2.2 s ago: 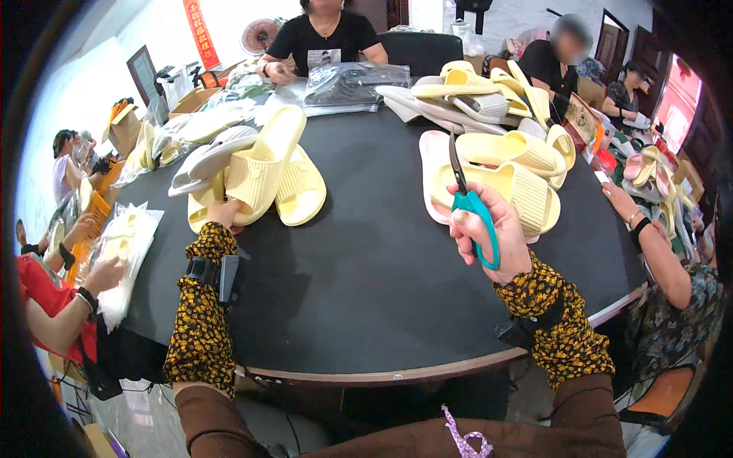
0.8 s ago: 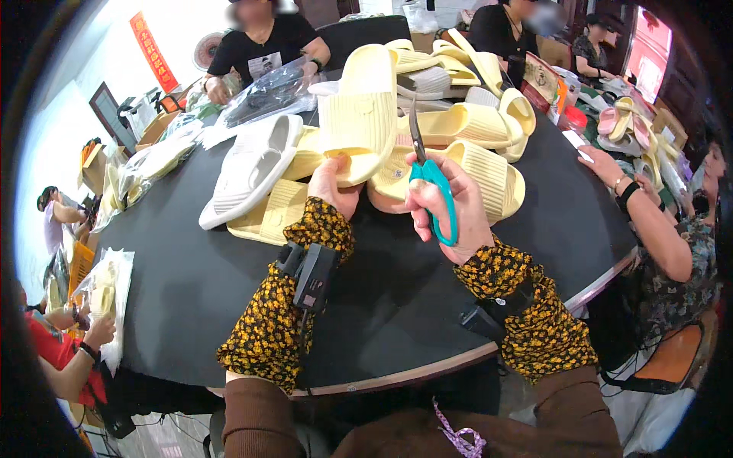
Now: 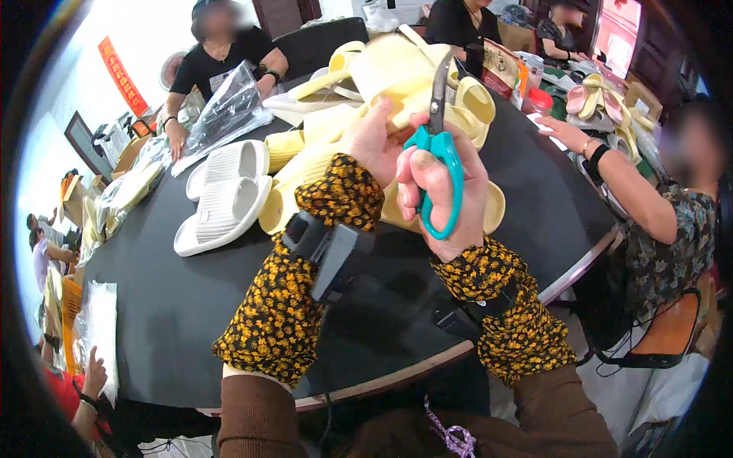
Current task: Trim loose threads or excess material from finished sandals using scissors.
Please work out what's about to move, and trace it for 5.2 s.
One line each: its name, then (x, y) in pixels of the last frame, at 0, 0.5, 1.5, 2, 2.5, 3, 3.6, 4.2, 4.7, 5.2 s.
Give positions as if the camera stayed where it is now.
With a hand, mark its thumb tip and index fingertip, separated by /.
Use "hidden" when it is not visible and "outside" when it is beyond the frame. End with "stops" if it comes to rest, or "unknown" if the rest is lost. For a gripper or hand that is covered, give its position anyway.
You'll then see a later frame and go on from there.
teal-handled scissors: (436, 149) (422, 154) (404, 167) (426, 155) (410, 163) (388, 181) (300, 223) (376, 168) (330, 207) (328, 257)
yellow ribbed sandal: (399, 76) (433, 120) (433, 120) (433, 120) (433, 120) (433, 120) (433, 120) hidden hidden hidden
yellow ribbed sandal: (298, 183) (298, 183) (365, 142) (388, 141) (351, 146) (387, 152) stops
yellow ribbed sandal: (292, 145) (292, 145) (292, 145) (284, 117) (286, 146) stops
light grey ribbed sandal: (223, 218) (223, 218) (223, 218) (223, 218) (223, 218) (236, 224) (238, 282) (230, 289) (260, 289) (257, 289)
light grey ribbed sandal: (229, 166) (229, 166) (229, 166) (229, 166) (229, 166) (229, 166) (233, 208) (245, 211) (272, 216) (272, 216)
left hand: (387, 100)/(409, 106) (282, 151)/(289, 153) (355, 138)/(355, 132) (378, 120)/(374, 108) (345, 136)/(353, 118) (217, 199)/(209, 193) (213, 226)/(219, 230) (238, 230)/(237, 229) (225, 229)/(225, 226) (252, 247)/(253, 247)
right hand: (419, 151)/(414, 122) (404, 161)/(401, 132) (384, 178)/(384, 143) (406, 161)/(402, 131) (393, 176)/(393, 139) (374, 192)/(371, 164) (288, 252)/(281, 215) (363, 169)/(361, 159) (322, 230)/(318, 199) (334, 269)/(323, 245)

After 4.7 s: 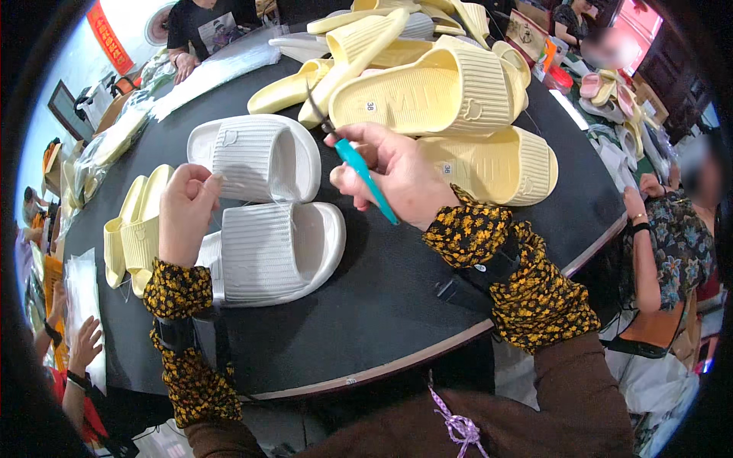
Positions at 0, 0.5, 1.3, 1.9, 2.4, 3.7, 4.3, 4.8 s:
teal-handled scissors: (347, 155) (338, 212) (349, 219) (351, 223) (350, 222) (344, 204) (339, 204) (334, 222)
light grey ribbed sandal: (266, 254) (261, 254) (275, 264) (277, 271) (275, 270) (272, 266) (255, 294) (247, 294)
left hand: (215, 179)/(215, 175) (246, 199)/(247, 200) (255, 209)/(256, 210) (255, 219)/(261, 219) (254, 218)/(259, 214) (217, 212)/(220, 217) (200, 256)/(203, 255) (198, 242)/(199, 224)
right hand: (338, 181)/(332, 145) (344, 227)/(331, 199) (356, 230)/(341, 209) (354, 245)/(341, 225) (352, 244)/(336, 226) (345, 228)/(329, 202) (340, 228)/(322, 196) (334, 248)/(316, 217)

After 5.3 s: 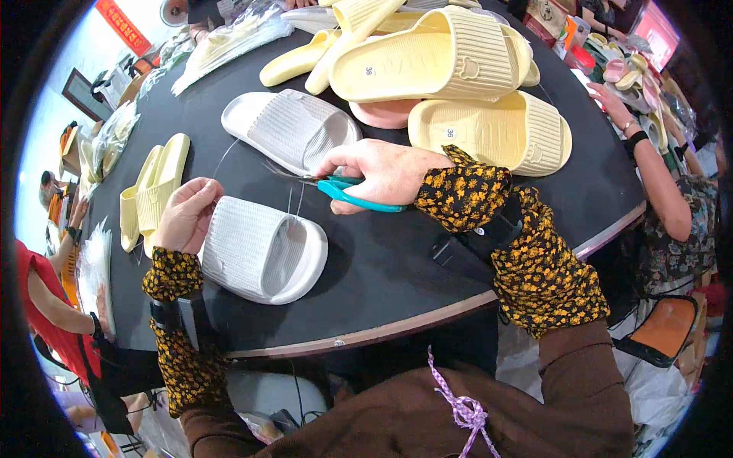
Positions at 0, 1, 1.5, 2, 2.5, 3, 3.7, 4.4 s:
teal-handled scissors: (332, 187) (342, 194) (355, 194) (305, 165) (308, 188) (327, 180) (328, 187) (321, 204)
light grey ribbed sandal: (246, 248) (258, 244) (261, 242) (268, 228) (272, 225) (266, 232) (258, 237) (262, 232)
left hand: (210, 183)/(219, 190) (241, 223)/(247, 213) (246, 204)/(246, 204) (260, 194)/(262, 201) (259, 190)/(261, 193) (246, 195)/(249, 191) (240, 189)/(241, 188) (252, 189)/(255, 190)
right hand: (336, 212)/(321, 183) (349, 220)/(325, 191) (357, 215)/(337, 186) (305, 188)/(288, 143) (307, 210)/(283, 165) (321, 202)/(304, 163) (329, 202)/(306, 165) (328, 218)/(294, 188)

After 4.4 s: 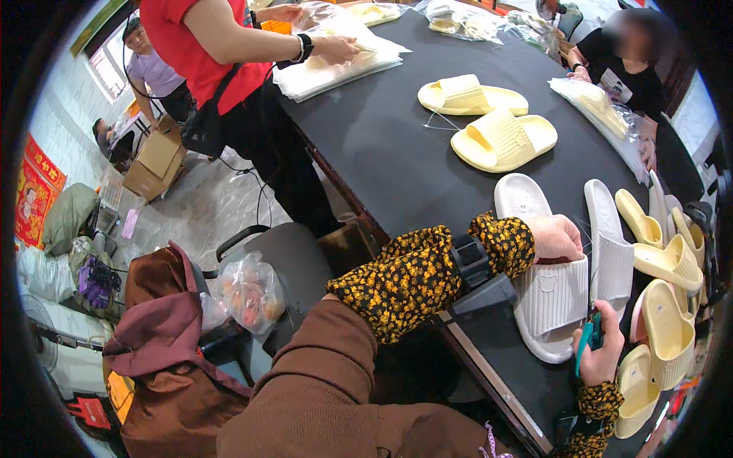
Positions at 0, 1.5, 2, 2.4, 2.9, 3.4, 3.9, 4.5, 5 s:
teal-handled scissors: (593, 326) (603, 324) (607, 319) (617, 316) (610, 325) (603, 331) (590, 321) (612, 342) (616, 331)
light grey ribbed sandal: (546, 278) (550, 279) (550, 280) (550, 280) (553, 284) (563, 296) (566, 293) stops
light grey ribbed sandal: (608, 246) (608, 246) (594, 241) (594, 244) (592, 249) (580, 252) (590, 239) stops
left hand: (582, 261)/(578, 260) (582, 240)/(582, 235) (576, 242)/(578, 237) (581, 232)/(579, 229) (573, 222)/(569, 221) (563, 207)/(562, 213) (569, 226)/(567, 230) stops
right hand: (583, 333)/(598, 302) (596, 329)/(608, 298) (599, 325)/(612, 296) (606, 321)/(621, 291) (600, 324)/(615, 298) (593, 344)/(605, 318) (587, 330)/(592, 305) (608, 351)/(618, 325) (615, 338)/(623, 318)

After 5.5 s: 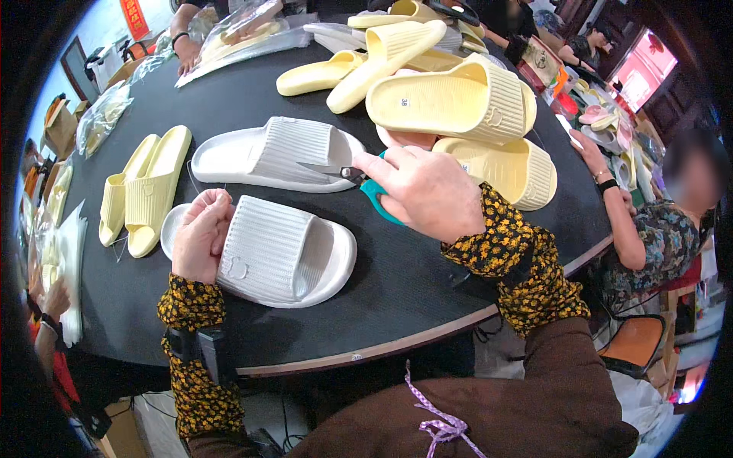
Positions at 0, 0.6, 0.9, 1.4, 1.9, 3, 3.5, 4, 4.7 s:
teal-handled scissors: (366, 180) (357, 201) (372, 190) (367, 192) (377, 189) (370, 174) (370, 175) (367, 186) (378, 167)
light grey ribbed sandal: (263, 250) (243, 261) (243, 261) (243, 261) (243, 261) (285, 213) (301, 145) (314, 146) (330, 184)
light grey ribbed sandal: (281, 156) (281, 156) (281, 156) (281, 156) (281, 156) (275, 143) (228, 92) (221, 94) (264, 111)
left hand: (220, 195)/(225, 200) (149, 207)/(153, 206) (138, 312)/(141, 306) (225, 392)/(225, 390) (170, 364)/(165, 359) (265, 171)/(267, 160) (248, 140)/(231, 114) (256, 167)/(219, 127) (283, 197)/(254, 144)
right hand: (385, 191)/(365, 163) (363, 208)/(344, 175) (373, 207)/(358, 171) (369, 208)/(352, 172) (372, 208)/(357, 170) (369, 194)/(364, 157) (372, 191)/(369, 159) (368, 205)/(363, 168) (375, 183)/(376, 148)

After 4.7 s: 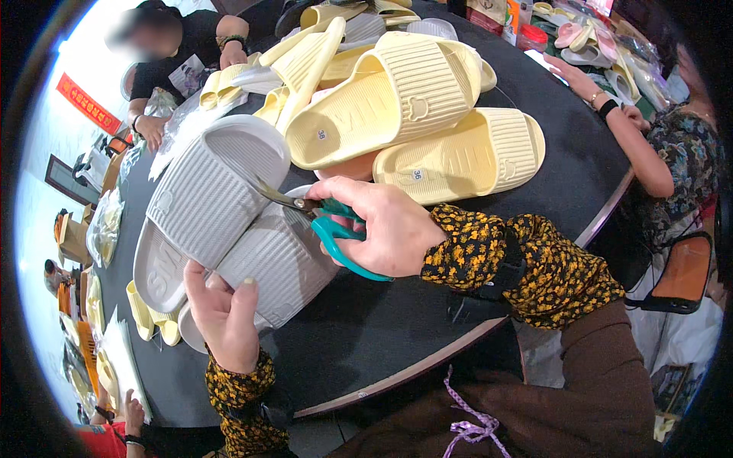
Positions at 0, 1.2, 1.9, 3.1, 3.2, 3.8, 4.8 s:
teal-handled scissors: (324, 218) (380, 150) (417, 105) (358, 201) (358, 195) (381, 144) (369, 186)
light grey ribbed sandal: (273, 266) (266, 292) (261, 369) (254, 354) (253, 355) (229, 346) (191, 299)
light grey ribbed sandal: (206, 204) (210, 215) (282, 218) (291, 295) (291, 295) (296, 267) (271, 259)
yellow ribbed sandal: hidden hidden (136, 324) (175, 301) (177, 298) (197, 318) (252, 331)
yellow ribbed sandal: hidden hidden (104, 327) (138, 274) (140, 268) (166, 262) (194, 322)
left hand: (247, 282)/(207, 242) (259, 295)/(232, 240) (249, 366)/(255, 340) (161, 333)/(142, 316) (147, 324)/(131, 311) (152, 311)/(158, 313) (189, 345)/(211, 336)
right hand: (326, 237)/(315, 197) (348, 171)/(355, 118) (403, 124)/(392, 88) (350, 223)/(335, 197) (351, 220)/(334, 193) (367, 181)/(345, 143) (353, 207)/(347, 184)

